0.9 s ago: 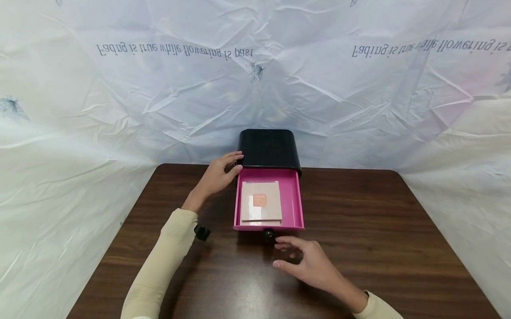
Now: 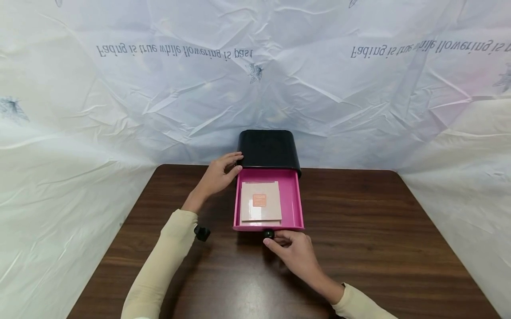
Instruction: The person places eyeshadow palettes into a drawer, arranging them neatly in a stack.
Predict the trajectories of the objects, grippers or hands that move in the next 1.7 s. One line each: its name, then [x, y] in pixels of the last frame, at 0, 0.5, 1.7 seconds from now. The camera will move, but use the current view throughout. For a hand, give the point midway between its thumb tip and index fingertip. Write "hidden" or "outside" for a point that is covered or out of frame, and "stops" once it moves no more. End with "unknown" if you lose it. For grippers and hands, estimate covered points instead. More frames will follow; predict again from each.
pink drawer with black knob: [269, 201] [268, 197] [269, 178]
right hand: [269, 241] [268, 232] [267, 187]

